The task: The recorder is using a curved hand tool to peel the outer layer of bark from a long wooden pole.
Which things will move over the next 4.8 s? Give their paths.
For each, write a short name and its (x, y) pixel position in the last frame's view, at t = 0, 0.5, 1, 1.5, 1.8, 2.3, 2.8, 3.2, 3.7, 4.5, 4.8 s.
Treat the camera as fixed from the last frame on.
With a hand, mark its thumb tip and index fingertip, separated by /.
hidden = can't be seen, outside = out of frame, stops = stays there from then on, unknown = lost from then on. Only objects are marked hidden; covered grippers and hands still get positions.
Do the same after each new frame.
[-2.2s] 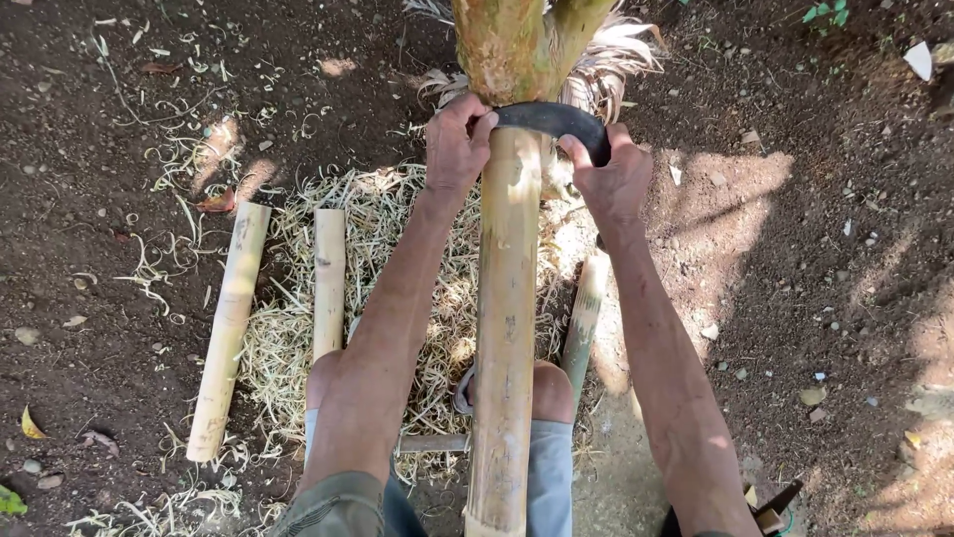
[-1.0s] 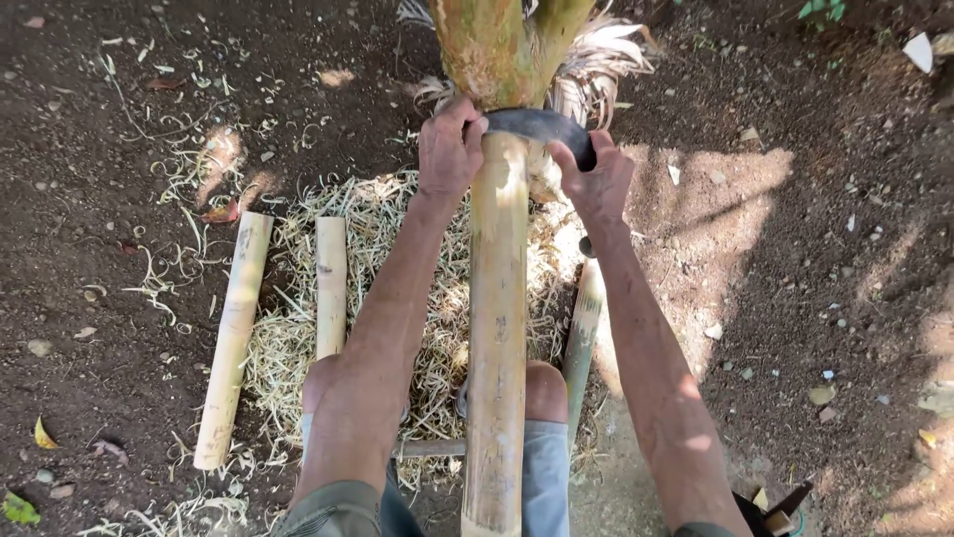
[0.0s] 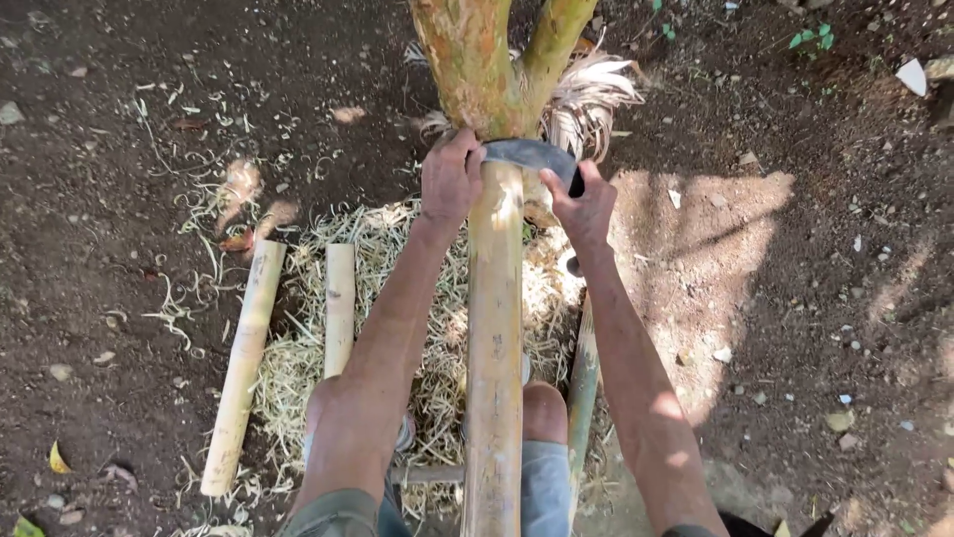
curved sickle knife: (563, 164) (559, 182) (563, 200) (562, 173) (559, 195) (561, 186) (557, 206) (559, 222) (561, 208) (559, 197) (556, 231)
left hand: (480, 150)/(473, 149) (468, 171)/(475, 179) (474, 188)/(471, 192) (485, 155)/(482, 146) (485, 171)/(482, 154) (484, 162)/(480, 169) (476, 179)/(474, 185) (470, 190)/(465, 198) (481, 183)/(477, 184) (475, 172)/(475, 178) (471, 209)/(469, 217)
right hand: (545, 175)/(569, 189) (542, 194)/(568, 207) (543, 208)/(568, 218) (542, 179)/(567, 197) (539, 202)/(560, 221) (543, 192)/(565, 207) (543, 215)/(565, 234) (542, 219)/(564, 239) (538, 214)/(565, 232) (541, 204)/(562, 221) (534, 236)/(562, 245)

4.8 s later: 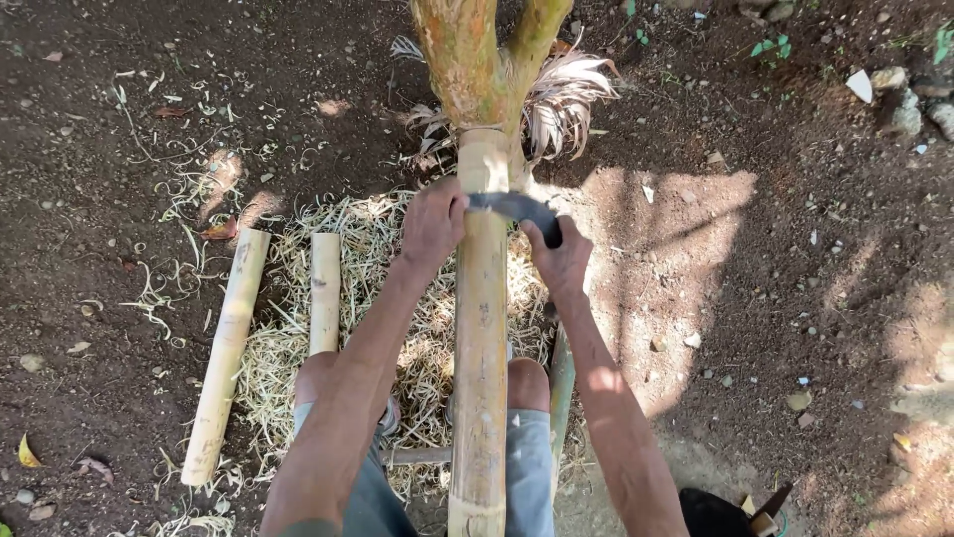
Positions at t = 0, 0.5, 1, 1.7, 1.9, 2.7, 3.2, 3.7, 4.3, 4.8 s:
curved sickle knife: (543, 218) (551, 220) (547, 190) (547, 196) (546, 184) (547, 179) (556, 259) (580, 376) (600, 377) (601, 381)
long bamboo pole: (480, 343) (480, 343) (480, 343) (480, 343) (480, 343) (480, 343) (480, 343) (485, 385) (522, 391) (488, 385)
left hand: (463, 196)/(461, 204) (470, 202)/(471, 212) (469, 169)/(463, 173) (463, 183)/(458, 193) (465, 170)/(457, 174) (460, 171)/(456, 181) (459, 262)/(462, 268) (512, 505)/(486, 448) (513, 477)/(557, 469) (445, 450)/(512, 457)
right hand: (522, 223)/(549, 233) (534, 229)/(555, 249) (525, 197)/(554, 212) (531, 207)/(554, 216) (528, 190)/(550, 199) (528, 190)/(557, 198) (537, 268)/(566, 275) (601, 360)/(580, 383) (615, 366)/(589, 386) (616, 369)/(591, 389)

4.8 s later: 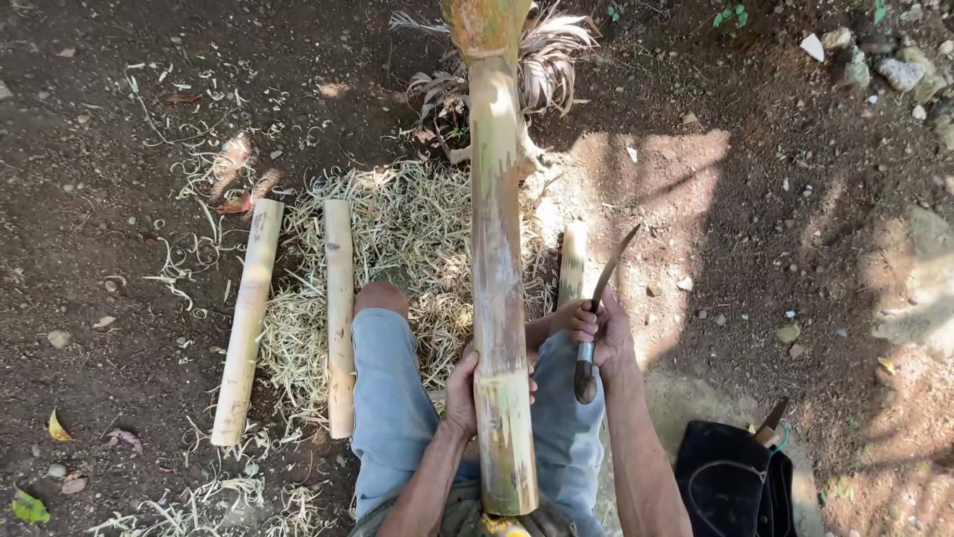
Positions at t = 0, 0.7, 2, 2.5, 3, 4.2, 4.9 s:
curved sickle knife: (598, 298) (586, 291) (578, 294) (574, 277) (582, 274) (610, 263) (593, 165)
long bamboo pole: (498, 283) (500, 283) (490, 282) (490, 247) (503, 223) (498, 217) (501, 190)
left hand: (463, 350)/(524, 357) (506, 306)/(508, 293) (510, 288)/(465, 262) (513, 273)/(489, 236) (532, 158)/(495, 125) (515, 105)/(504, 115) (504, 65)/(494, 87)
right hand: (610, 285)/(590, 306) (599, 282)/(578, 302) (590, 290)/(568, 302) (585, 280)/(564, 291) (594, 276)/(569, 286) (624, 254)/(604, 266) (591, 170)/(586, 186)

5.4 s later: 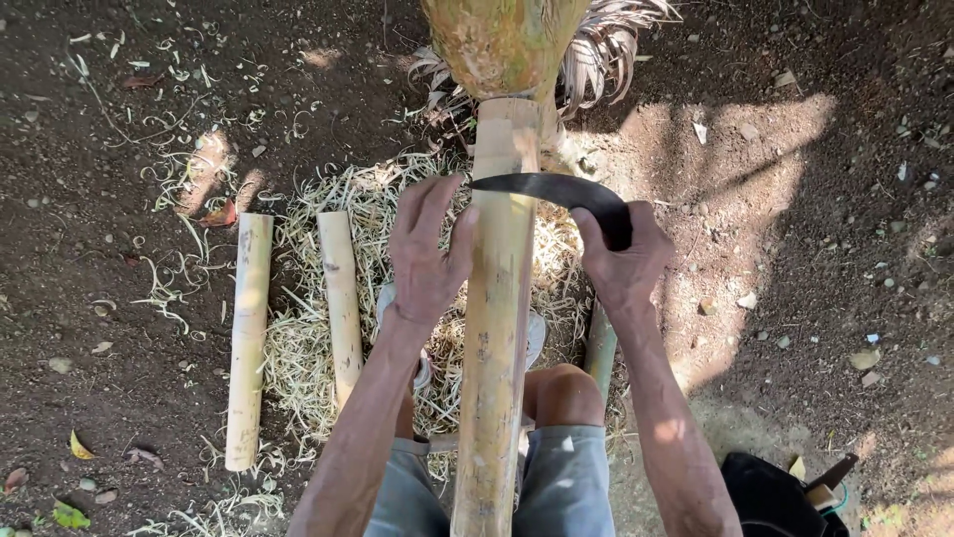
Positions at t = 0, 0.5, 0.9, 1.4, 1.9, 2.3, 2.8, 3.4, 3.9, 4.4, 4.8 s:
curved sickle knife: (604, 206) (592, 153) (591, 201) (586, 201) (607, 155) (651, 171) (566, 231) (502, 146) (497, 172) (508, 162) (505, 152)
left hand: (473, 208)/(457, 176) (480, 133)/(478, 129) (482, 187)/(474, 181) (479, 178)/(467, 173) (476, 119)/(468, 91) (537, 262)/(528, 255) (495, 246)/(504, 210) (427, 100)/(440, 129) (404, 111)/(414, 130) (410, 101)/(425, 122) (407, 91)/(426, 115)
right hand: (579, 211)/(607, 218) (562, 157)/(596, 166) (560, 197)/(594, 207) (556, 197)/(580, 207) (585, 150)/(602, 170) (630, 178)/(630, 212) (537, 228)/(570, 227) (534, 156)/(528, 146) (576, 143)/(595, 144) (637, 116)/(616, 112) (610, 95)/(613, 104)

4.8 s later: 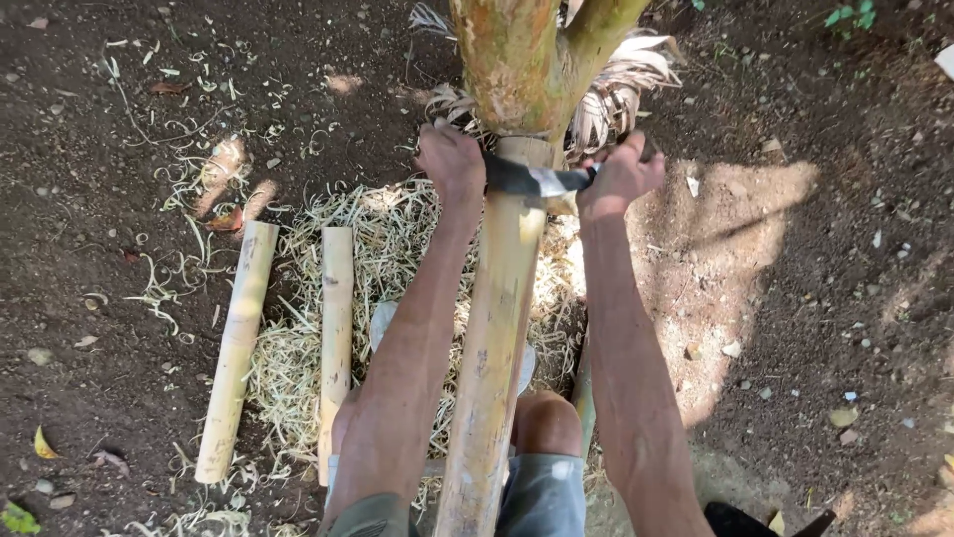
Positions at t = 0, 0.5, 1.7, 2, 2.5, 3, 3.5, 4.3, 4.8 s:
curved sickle knife: (531, 180) (536, 160) (531, 160) (524, 182) (525, 211) (532, 186) (538, 147) (535, 134) (535, 193)
long bamboo pole: (492, 351) (492, 351) (492, 351) (492, 356) (499, 369) (498, 347) stops
left hand: (443, 117)/(458, 140) (442, 102)/(453, 130) (437, 109)/(452, 126) (513, 278)/(474, 242) (524, 321)/(491, 280) (439, 145)/(453, 163) (433, 111)/(449, 132) (446, 110)/(451, 125) (438, 145)/(447, 165)
right hand: (634, 136)/(637, 145) (632, 108)/(628, 113) (609, 102)/(597, 104) (622, 126)/(631, 132) (622, 158)/(623, 159) (625, 109)/(632, 110) (628, 83)/(625, 84) (642, 48)/(635, 65) (619, 144)/(641, 154)

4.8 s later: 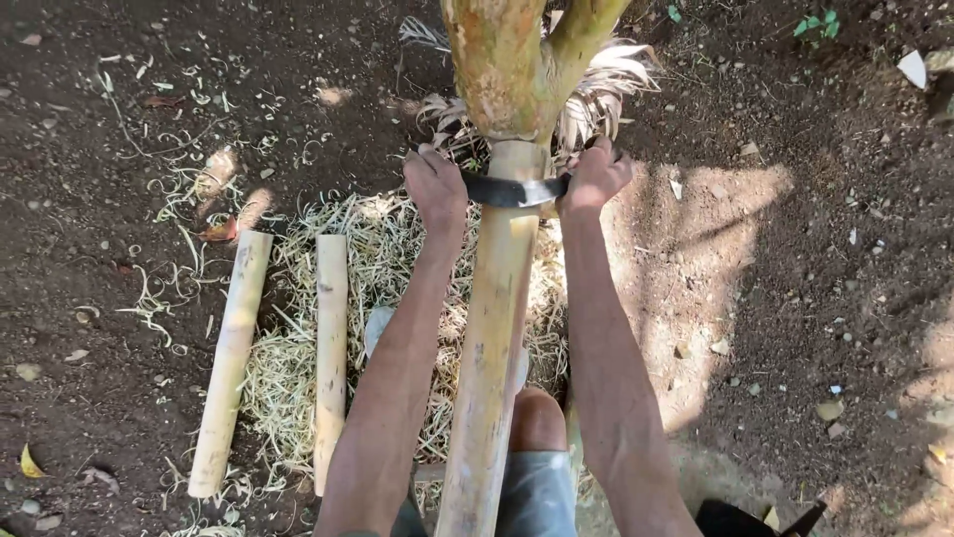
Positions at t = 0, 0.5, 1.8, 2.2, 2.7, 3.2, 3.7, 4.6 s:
curved sickle knife: (522, 192) (521, 169) (522, 157) (521, 218) (523, 229) (524, 196) (525, 159) (525, 179)
left hand: (426, 146)/(435, 166) (428, 111)/(442, 132) (427, 109)/(440, 118) (524, 358)/(456, 290) (503, 366)/(477, 310) (437, 145)/(451, 170) (434, 127)/(447, 146) (453, 155)/(444, 157)
right hand: (600, 144)/(622, 153) (599, 118)/(594, 122) (592, 102)/(583, 109) (603, 174)/(597, 167) (612, 176)/(610, 176) (618, 147)/(617, 146) (621, 97)/(617, 99) (612, 127)/(619, 127)

